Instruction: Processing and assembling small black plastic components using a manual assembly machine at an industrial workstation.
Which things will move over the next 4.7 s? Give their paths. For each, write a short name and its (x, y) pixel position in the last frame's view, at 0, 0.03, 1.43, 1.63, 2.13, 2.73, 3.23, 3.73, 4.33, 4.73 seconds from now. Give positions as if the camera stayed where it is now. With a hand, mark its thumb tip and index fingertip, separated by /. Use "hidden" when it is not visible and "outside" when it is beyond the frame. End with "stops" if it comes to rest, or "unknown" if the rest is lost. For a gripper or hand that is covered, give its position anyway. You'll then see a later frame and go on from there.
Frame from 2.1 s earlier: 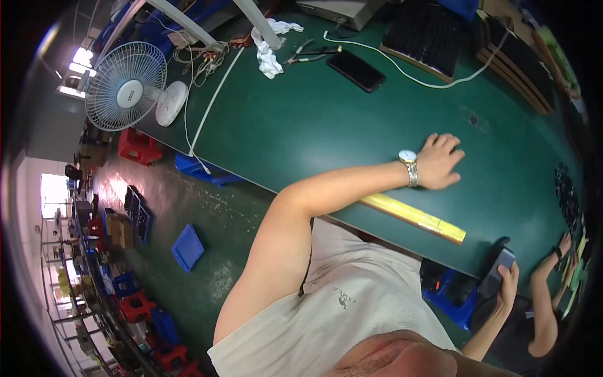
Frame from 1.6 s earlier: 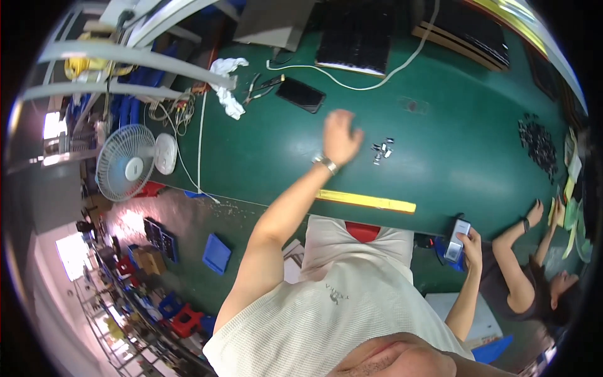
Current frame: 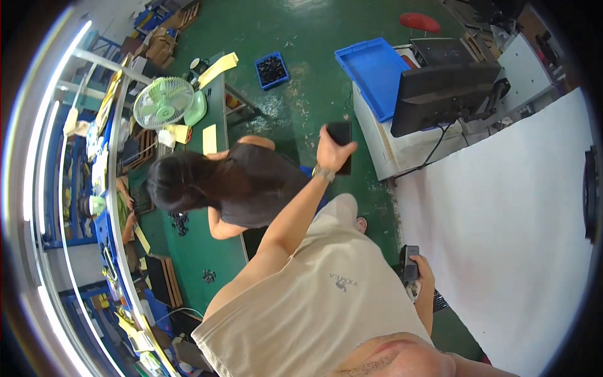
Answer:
black smartphone: (340, 146) (341, 138) (250, 38) (253, 30) outside outside outside outside outside outside
dark gray power bank: (411, 264) (411, 262) hidden hidden outside outside outside outside outside outside
left hand: (356, 152)/(327, 132) (356, 139)/(326, 121) (259, 32)/(252, 42) (259, 26)/(250, 34) outside outside outside outside outside outside
right hand: (410, 258)/(407, 258) (412, 255)/(408, 255) (328, 13)/(327, 19) outside/(326, 3) outside outside outside outside outside outside

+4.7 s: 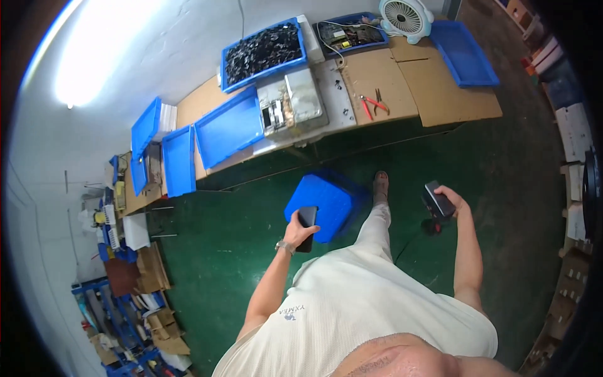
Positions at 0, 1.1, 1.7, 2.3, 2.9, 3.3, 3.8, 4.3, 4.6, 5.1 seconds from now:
black smartphone: (305, 229) (329, 103) (349, 99) (353, 92) (342, 89) stops
dark gray power bank: (439, 200) (391, 80) (385, 78) stops
white power plug with cord: (341, 64) (341, 64) (336, 61) outside outside hidden hidden hidden hidden hidden
small black plastic component: hidden hidden hidden hidden hidden hidden hidden (278, 41) (276, 51) (273, 68)
left hand: (316, 226)/(295, 209) (338, 114)/(322, 85) (354, 108)/(338, 81) (365, 99)/(343, 83) (306, 131)/(308, 121) (294, 159)/(295, 153) (272, 174)/(270, 169) (234, 168)/(231, 164) (242, 151)/(240, 148) (227, 178)/(225, 176)
right hand: (436, 191)/(428, 199) (394, 82)/(404, 73) (347, 70)/(344, 66) outside outside outside (265, 34)/(270, 29) (276, 39)/(277, 36) (269, 69)/(264, 66) (293, 55)/(291, 49)

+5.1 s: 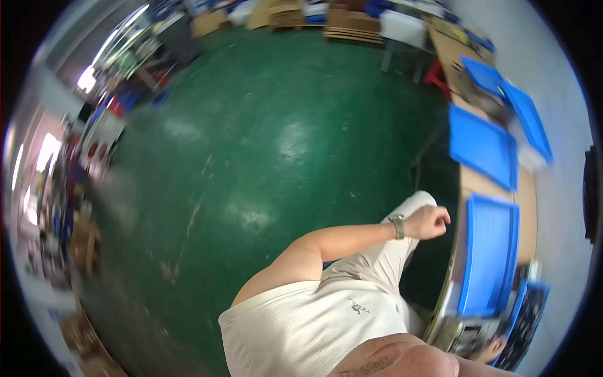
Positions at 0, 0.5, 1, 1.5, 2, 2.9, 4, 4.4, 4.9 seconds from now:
small black plastic component: (503, 334) (493, 324) (493, 328) (474, 335) (466, 333) hidden hidden hidden hidden
small black plastic component: hidden hidden hidden hidden hidden (480, 327) (469, 331) (474, 288) (466, 294)
small black plastic component: hidden hidden hidden hidden hidden hidden (474, 347) (468, 333) (477, 324)
left hand: (443, 227)/(445, 223) (523, 253)/(530, 247) (523, 257)/(526, 256) (530, 236)/(534, 232) (523, 297)/(525, 290) (478, 322)/(482, 324) (465, 328)/(470, 330) (471, 286)/(479, 285) (500, 279)/(507, 275)
right hand: (498, 338)/(503, 336) (490, 325)/(499, 323) (492, 330)/(497, 329) (473, 336)/(478, 336) (465, 338)/(470, 337) (511, 362)/(512, 357) (474, 346)/(480, 343) (468, 337)/(472, 336) (475, 325)/(479, 324)

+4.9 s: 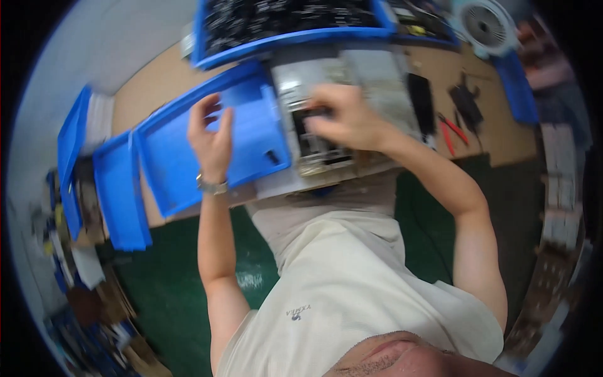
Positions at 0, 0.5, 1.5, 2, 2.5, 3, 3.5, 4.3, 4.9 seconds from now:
blue tray full of black components: (290, 21) (290, 21) (296, 7) (303, 32) stops
black-handled pliers: (469, 87) (469, 87) (469, 87) (469, 87) (476, 91) (510, 111) (331, 129) (325, 125) (365, 85)
small black plastic component: (311, 111) (252, 116) stops
small black plastic component: hidden hidden hidden hidden (306, 11) (292, 94) (298, 129) (298, 132) (299, 120)
left hand: (230, 107)/(219, 96) (199, 125)/(192, 117) (206, 36)/(215, 52) (263, 19)/(249, 5) (305, 12)/(306, 4) (285, 102)/(286, 87) (302, 141)/(293, 120) (305, 139)/(295, 123) (286, 123)/(293, 110)
right hand: (312, 123)/(310, 112) (391, 63)/(392, 44) (381, 4)/(385, 16) (467, 51)/(461, 49) (474, 98)/(467, 79) (512, 98)/(509, 99) (345, 135)/(320, 114) (337, 131)/(316, 112) (364, 84)/(369, 75)

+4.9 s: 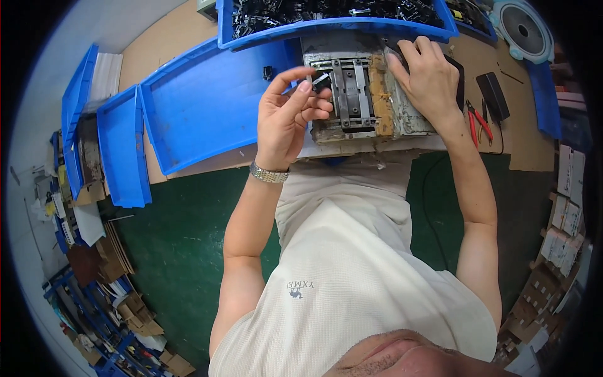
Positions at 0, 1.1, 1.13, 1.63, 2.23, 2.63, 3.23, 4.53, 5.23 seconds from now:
black-handled pliers: (398, 57) (461, 74) (461, 74) (461, 74) (461, 74) (461, 74) (461, 74) (461, 74) (476, 71)
small black plastic component: (320, 82) (346, 94) (346, 94) hidden hidden hidden hidden hidden hidden
small black plastic component: hidden hidden hidden outside (365, 61) (360, 61) (349, 88) hidden hidden
small black plastic component: hidden hidden hidden outside (312, 4) (305, 68) (302, 92) (232, 105) (328, 70)
small black plastic component: hidden hidden hidden hidden hidden (293, 98) (295, 112) hidden (252, 131)
left hand: (306, 84)/(315, 70) (346, 99)/(349, 91) (345, 99)/(349, 91) outside (305, 2)/outside (291, 66)/(306, 53) (285, 90)/(303, 76) (233, 106)/(233, 93) (324, 78)/(324, 47)
right hand: (396, 56)/(403, 47) (464, 36)/(467, 34) (456, 23)/(459, 19) outside (375, 56)/(359, 47) (367, 59)/(353, 52) (362, 89)/(357, 81) (277, 111)/(272, 104) (470, 71)/(470, 62)

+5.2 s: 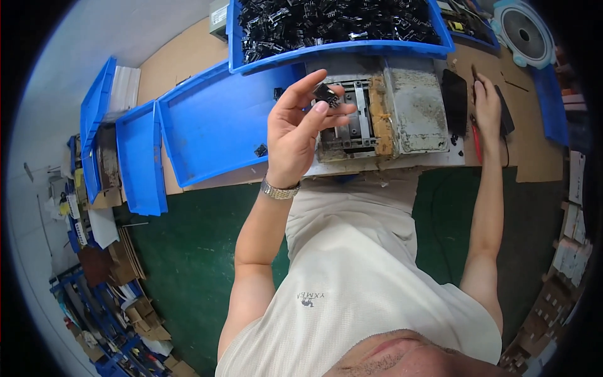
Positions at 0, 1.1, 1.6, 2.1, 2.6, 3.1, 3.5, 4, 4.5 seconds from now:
black-handled pliers: (478, 83) (371, 109) (476, 92) (474, 95) (472, 100) (469, 107) (469, 107) hidden hidden
small black plastic component: (326, 95) (337, 103) (341, 99) (347, 115) hidden hidden hidden hidden hidden
small black plastic component: hidden hidden hidden hidden (409, 10) (376, 58) (353, 110) hidden hidden
small black plastic component: hidden hidden hidden hidden hidden (276, 21) (288, 52) (328, 92) (355, 111)
left hand: (322, 103)/(322, 73) (339, 114)/(336, 84) (342, 107)/(341, 85) (344, 120)/(349, 109) (307, 60)/(301, 45) (284, 21)/(275, 10) (277, 55)/(285, 41) (329, 101)/(321, 81) (349, 117)/(350, 108)
right hand: (471, 83)/(472, 74) (379, 114)/(359, 89) (471, 91)/(476, 80) (446, 26)/(446, 16) (406, 12)/(414, 9) (377, 66)/(371, 55) (361, 112)/(361, 104) (383, 29)/(375, 20) (387, 1)/outside

